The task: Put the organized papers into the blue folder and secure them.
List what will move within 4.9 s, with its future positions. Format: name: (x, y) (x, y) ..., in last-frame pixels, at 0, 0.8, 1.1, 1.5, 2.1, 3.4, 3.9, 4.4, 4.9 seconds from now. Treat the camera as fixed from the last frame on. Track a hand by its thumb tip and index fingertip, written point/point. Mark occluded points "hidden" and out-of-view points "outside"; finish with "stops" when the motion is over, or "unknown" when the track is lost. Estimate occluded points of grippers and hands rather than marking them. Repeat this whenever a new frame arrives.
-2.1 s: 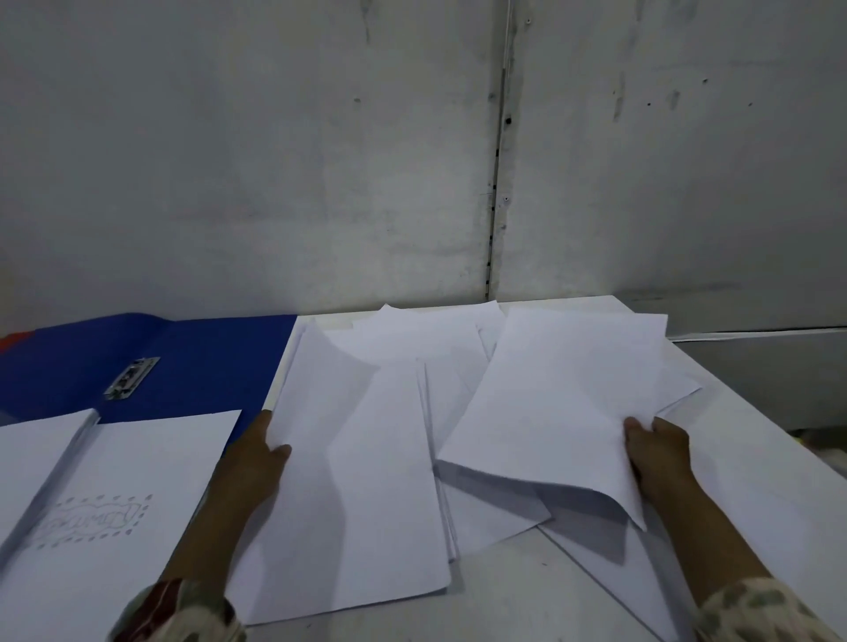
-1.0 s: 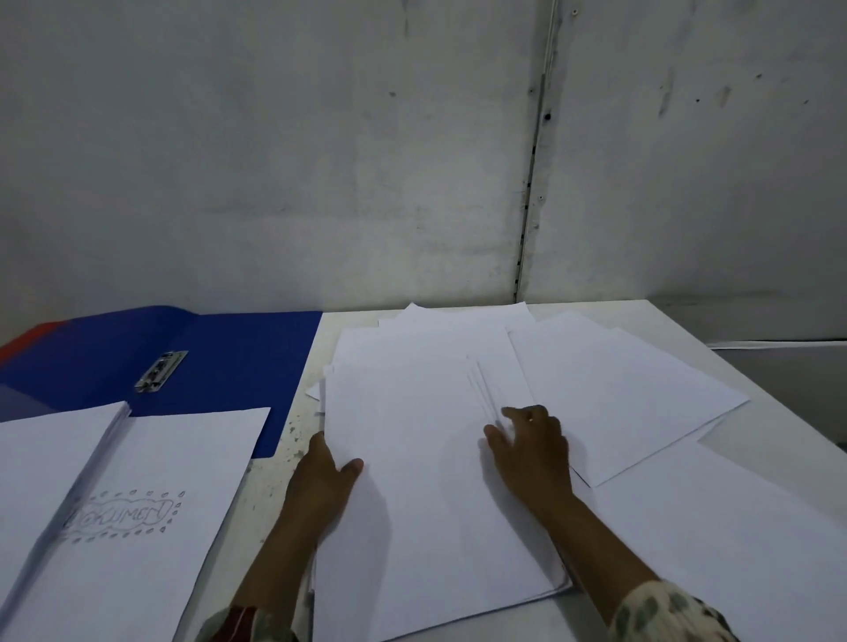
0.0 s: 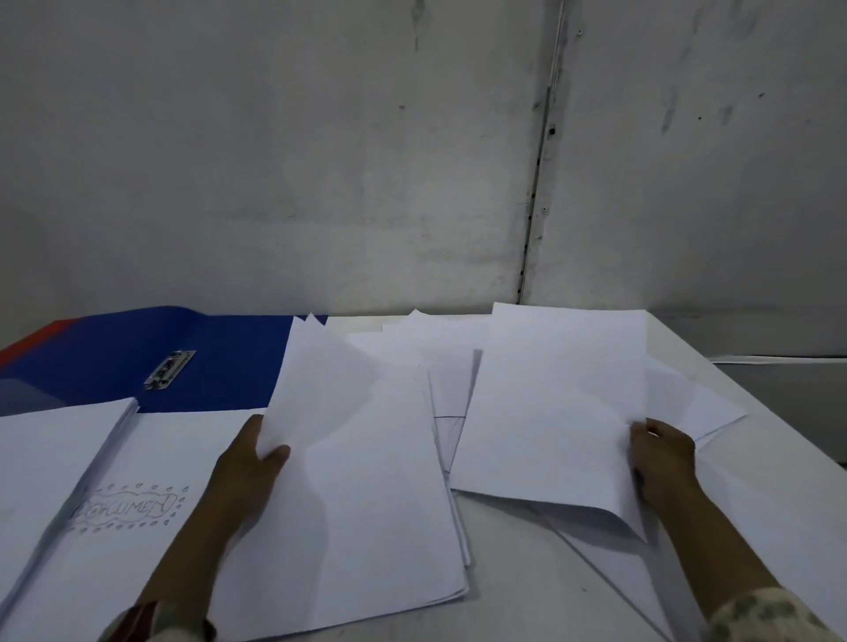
stack of white paper: (351, 470) (406, 480) (409, 476) (421, 478) (411, 472) (365, 490) (418, 485) (421, 489) (424, 491)
white paper sheet: (556, 408) (407, 478) hidden hidden hidden hidden hidden hidden hidden
white paper sheet: (430, 368) (430, 368) (430, 368) (473, 362) (515, 371) (445, 496) (418, 478) hidden hidden
white paper sheet: (678, 397) (678, 397) (678, 397) (678, 397) (678, 397) (678, 397) (678, 397) (678, 397) (603, 409)
left hand: (285, 443)/(259, 417) (352, 444)/(324, 429) (352, 450)/(323, 427) (358, 448)/(327, 418) (348, 442)/(323, 413) (328, 437)/(311, 417) (362, 459)/(337, 433) stops
right hand: (635, 427)/(628, 435) (481, 435)/(487, 427) (499, 413)/(511, 402) (495, 386)/(530, 365) (531, 404)/(553, 381) (533, 433)/(556, 383) (469, 436)/(484, 400) (602, 429)/(674, 422) (610, 433)/(699, 406)

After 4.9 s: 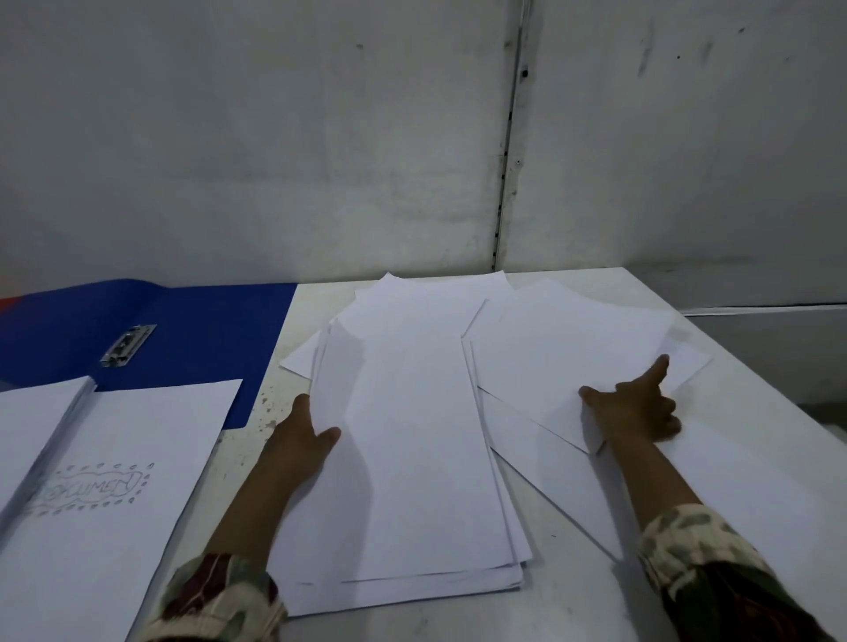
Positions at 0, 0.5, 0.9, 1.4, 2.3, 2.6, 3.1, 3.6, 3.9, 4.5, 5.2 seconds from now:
stack of white paper: (400, 453) (398, 448) (398, 452) (401, 462) (401, 452) (397, 452) (398, 455) (387, 461) (408, 462) (402, 442) (519, 431)
white paper sheet: (576, 364) (587, 352) (574, 365) (449, 432) hidden hidden hidden hidden hidden hidden hidden
white paper sheet: (642, 483) (642, 483) (642, 483) (642, 483) (628, 470) (624, 483) (650, 393) (501, 431) (433, 448) (404, 440) hidden
left hand: (336, 424)/(306, 395) (336, 422)/(304, 393) (336, 423)/(308, 397) (328, 415)/(298, 400) (345, 430)/(314, 412) (344, 428)/(313, 407) (339, 426)/(306, 401) (336, 419)/(295, 394) (337, 403)/(303, 399) (334, 414)/(303, 400) (399, 384)/(393, 378)
right hand: (582, 387)/(667, 357) (629, 379)/(645, 371) (622, 396)/(629, 382) (514, 399)/(534, 368) (595, 404)/(650, 384) (633, 411)/(649, 416) (701, 392)/(691, 402) (569, 392)/(565, 385) (504, 404)/(514, 384) (463, 405)/(480, 409) (575, 405)/(572, 398)

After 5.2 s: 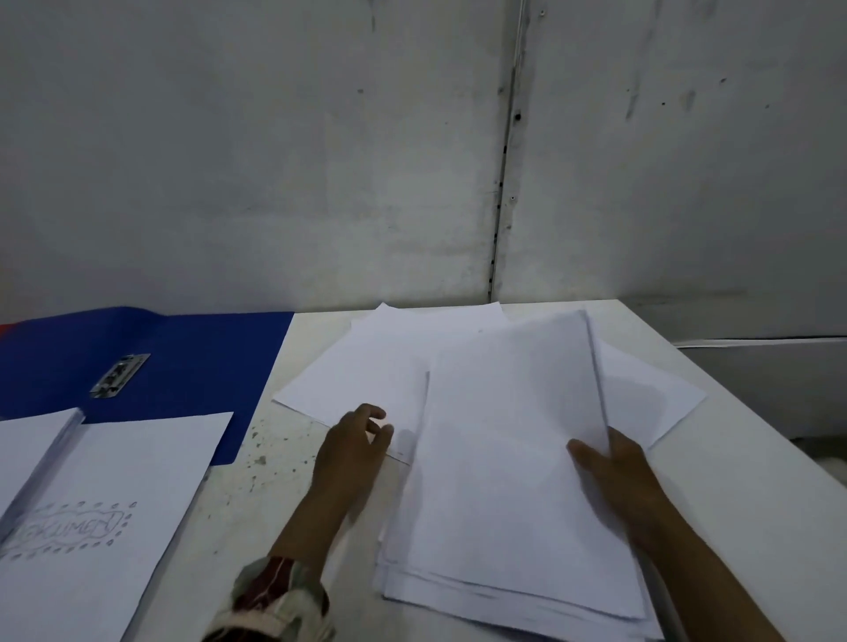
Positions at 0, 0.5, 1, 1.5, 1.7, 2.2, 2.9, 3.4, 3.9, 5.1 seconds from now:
stack of white paper: (513, 470) (559, 471) (560, 467) (557, 470) (558, 475) (558, 478) (568, 471) (563, 469) (567, 476) (559, 465)
white paper sheet: (371, 377) (371, 377) (382, 368) (404, 372) (434, 388) (556, 428) (569, 454) hidden hidden hidden
white paper sheet: hidden hidden hidden (413, 396) (413, 396) (413, 396) (413, 396) (416, 378) (473, 410) (567, 448)
left hand: (392, 420)/(386, 413) (426, 448)/(370, 386) (396, 413)/(375, 364) (394, 408)/(388, 405) (451, 421)/(455, 401) (591, 506)/(601, 510) (442, 462)/(392, 398) (383, 413)/(379, 383) (510, 448)/(507, 422) (471, 404)/(438, 379)
right hand: (571, 444)/(567, 436) (628, 448)/(640, 434) (628, 448)/(634, 436) (624, 447)/(632, 431) (623, 447)/(631, 433) (651, 402)/(638, 423) (645, 450)/(637, 450) (642, 450)/(636, 438) (643, 451)/(631, 440) (622, 448)/(621, 433)

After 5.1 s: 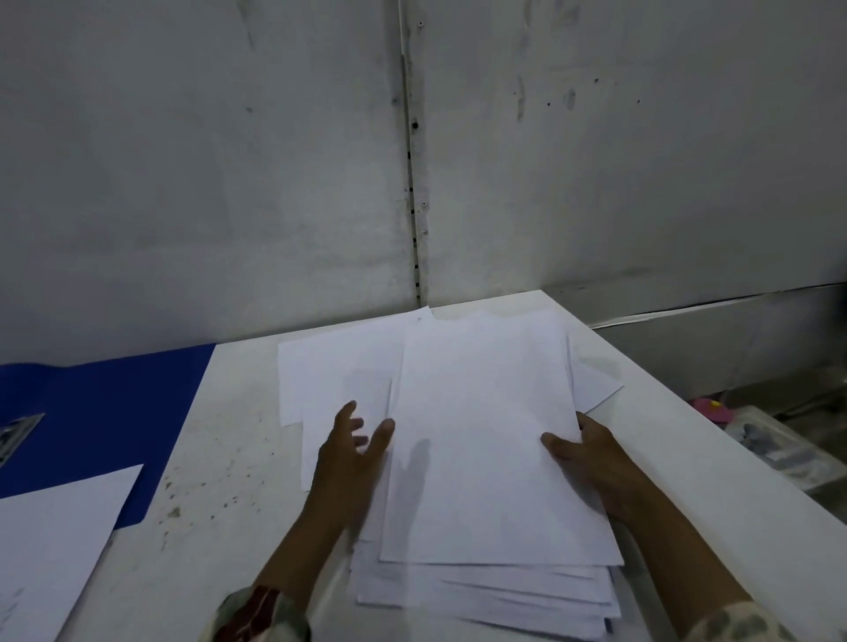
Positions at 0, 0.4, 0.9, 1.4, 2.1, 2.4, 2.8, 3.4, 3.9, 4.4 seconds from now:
stack of white paper: (487, 461) (421, 474) (388, 481) (355, 481) (367, 485) (357, 503) (368, 491) (368, 487) (365, 486) (361, 491)
white paper sheet: (487, 443) (419, 457) hidden hidden hidden hidden hidden hidden hidden hidden
white paper sheet: (593, 384) (593, 384) (593, 384) (501, 372) (423, 401) (379, 433) (358, 465) (363, 461) hidden hidden
white paper sheet: hidden hidden hidden (425, 420) (425, 420) (425, 420) (425, 420) (437, 386) (466, 359) (480, 383)
left hand: (390, 416)/(359, 394) (366, 447)/(343, 429) (327, 460)/(309, 435) (289, 462)/(269, 441) (299, 468)/(272, 441) (284, 450)/(265, 445) (294, 467)/(272, 456) (292, 466)/(270, 449) (286, 470)/(268, 453) (275, 471)/(262, 458)
right hand: (540, 434)/(541, 420) (464, 423)/(474, 406) (502, 444)/(545, 398) (542, 413)/(550, 376) (459, 425)/(464, 456) (373, 484)/(371, 467) (331, 521)/(340, 501) (458, 431)/(498, 386) (534, 417)/(533, 413) (543, 426)/(556, 412)

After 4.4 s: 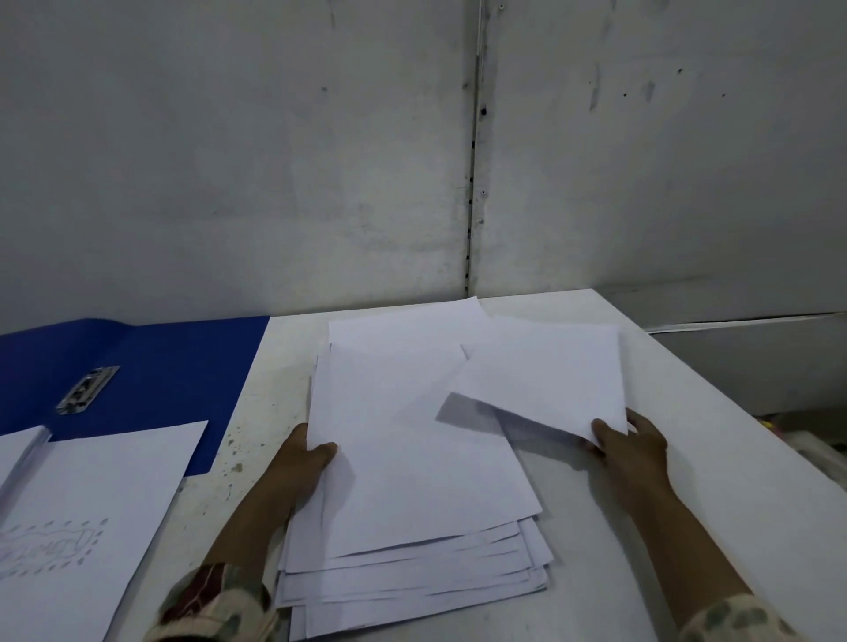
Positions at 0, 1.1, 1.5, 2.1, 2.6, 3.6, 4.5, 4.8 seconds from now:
white paper sheet: (543, 375) (408, 434) hidden hidden hidden hidden hidden hidden
white paper sheet: (557, 409) (557, 409) (508, 370) (515, 365) (552, 376) (463, 431) (413, 468) (397, 454)
left hand: (330, 441)/(315, 428) (351, 440)/(320, 419) (352, 441)/(322, 417) (352, 442)/(324, 421) (346, 441)/(311, 419) (322, 441)/(323, 434) (352, 432)/(322, 421) (350, 437)/(325, 419)
right hand: (597, 425)/(609, 413) (535, 420)/(594, 400) (495, 414)/(562, 372) (498, 409)/(513, 421) (583, 407)/(585, 404) (576, 423)/(572, 427) (493, 424)/(494, 429) (474, 398)/(469, 406)

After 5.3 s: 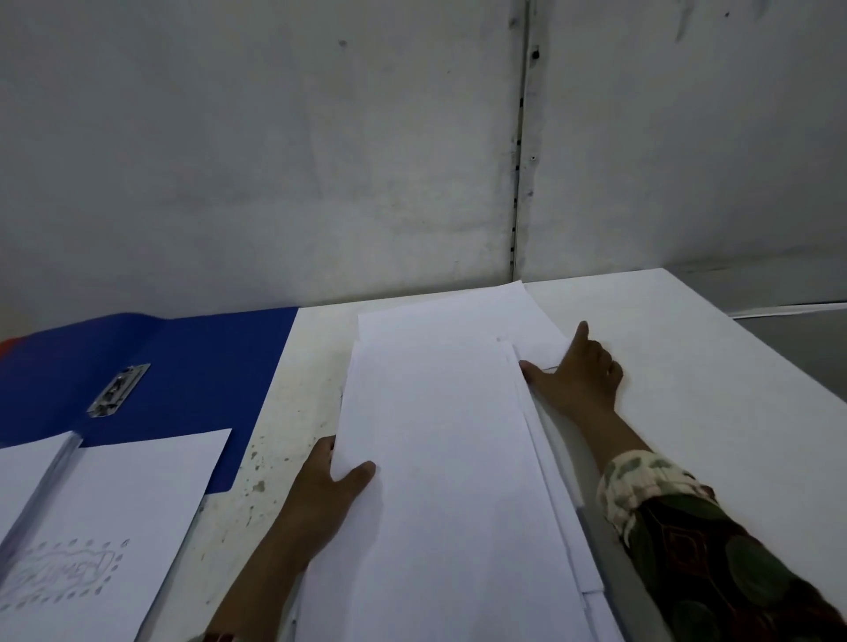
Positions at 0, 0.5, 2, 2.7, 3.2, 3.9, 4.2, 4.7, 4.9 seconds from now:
stack of white paper: (437, 483) (440, 477) (417, 530) (442, 525) (447, 502) (463, 340) (465, 370) (482, 377) (482, 367)
white paper sheet: (463, 322) (475, 308) (552, 608) (430, 626) (413, 609) hidden hidden hidden hidden
left hand: (371, 453)/(348, 429) (373, 451)/(348, 425) (356, 464)/(340, 428) (383, 444)/(333, 423) (383, 446)/(363, 417) (383, 321)/(343, 296) (409, 337)/(346, 320) (432, 362)/(347, 283) (401, 294)/(336, 262)
right hand: (521, 361)/(588, 322) (548, 352)/(572, 293) (692, 447)/(676, 421) (546, 409)/(579, 359) (512, 420)/(564, 368) (568, 314)/(592, 261) (566, 343)/(582, 298) (585, 310)/(619, 255) (595, 291)/(626, 228)

